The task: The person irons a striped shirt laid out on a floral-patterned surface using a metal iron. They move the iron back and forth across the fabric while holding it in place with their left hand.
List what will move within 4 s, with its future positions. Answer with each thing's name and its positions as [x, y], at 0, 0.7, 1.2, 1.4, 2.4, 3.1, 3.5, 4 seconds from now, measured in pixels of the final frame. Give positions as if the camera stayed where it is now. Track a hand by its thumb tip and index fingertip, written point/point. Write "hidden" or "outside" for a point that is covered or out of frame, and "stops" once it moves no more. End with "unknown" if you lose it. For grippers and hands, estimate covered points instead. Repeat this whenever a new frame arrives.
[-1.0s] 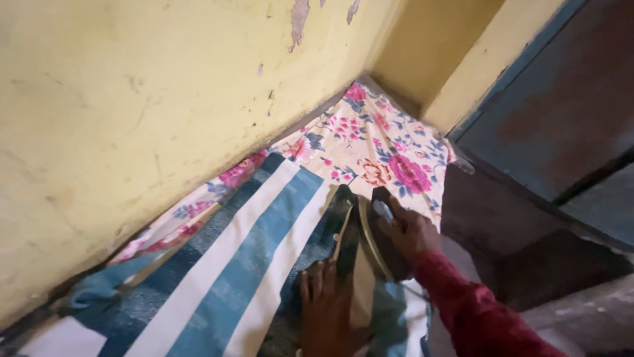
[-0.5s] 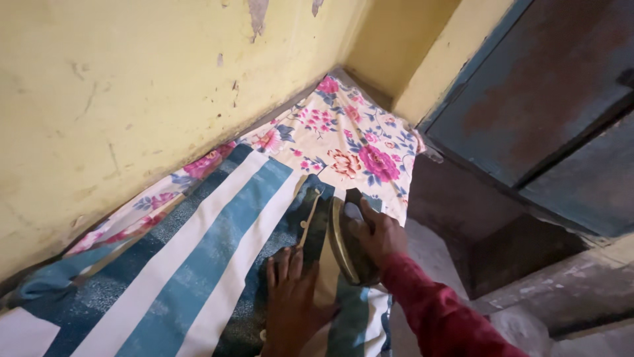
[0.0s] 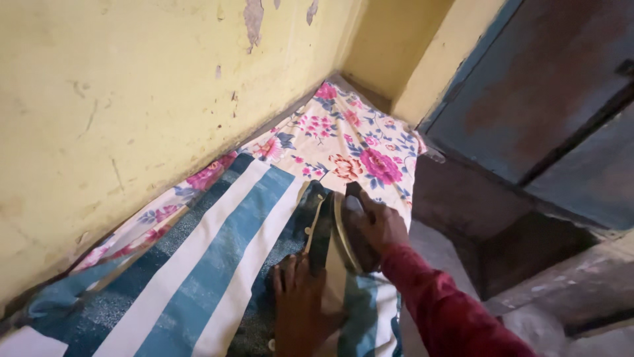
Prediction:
metal clothes iron with black handle: [357, 229] [354, 229] [354, 246] [345, 234] [351, 240] [351, 236] [351, 242] [349, 258]
left hand: [349, 315]/[325, 264] [342, 310]/[324, 264] [344, 304]/[321, 261] [341, 306]/[320, 264] [338, 303]/[318, 265] [334, 303]/[314, 264] [334, 301]/[315, 268] [330, 310]/[313, 290]
right hand: [355, 216]/[362, 192] [352, 217]/[360, 192] [358, 234]/[362, 208] [348, 221]/[353, 196] [349, 231]/[357, 203] [353, 228]/[358, 201] [351, 232]/[353, 203] [352, 252]/[352, 219]

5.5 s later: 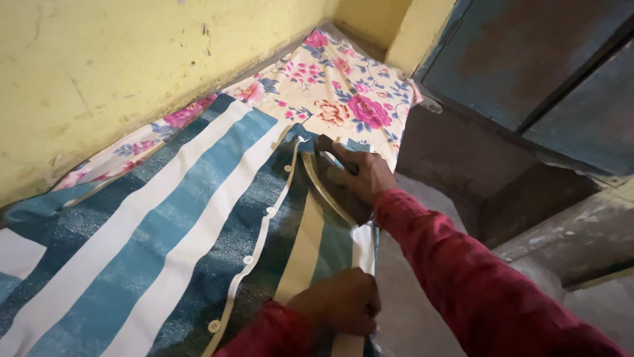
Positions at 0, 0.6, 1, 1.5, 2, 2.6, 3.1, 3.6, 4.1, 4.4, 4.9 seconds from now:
metal clothes iron with black handle: [336, 181] [335, 198] [340, 187] [346, 191] [342, 181] [343, 199] [341, 211] [342, 202] [344, 223] [339, 210] [350, 236]
left hand: [368, 330]/[361, 322] [376, 320]/[371, 313] [331, 242]/[306, 212] [338, 275]/[293, 205] [337, 291]/[294, 210] [337, 297]/[299, 220] [326, 284]/[293, 210] [296, 254]/[296, 219] [322, 283]/[297, 228] [322, 282]/[304, 237] [305, 272]/[302, 223]
right hand: [333, 175]/[337, 144] [328, 186]/[337, 155] [335, 177]/[342, 147] [342, 179]/[350, 150] [339, 170]/[349, 142] [340, 190]/[352, 162] [349, 204]/[354, 172] [344, 195]/[352, 168] [361, 233]/[360, 197] [350, 213]/[352, 184] [369, 254]/[367, 212]

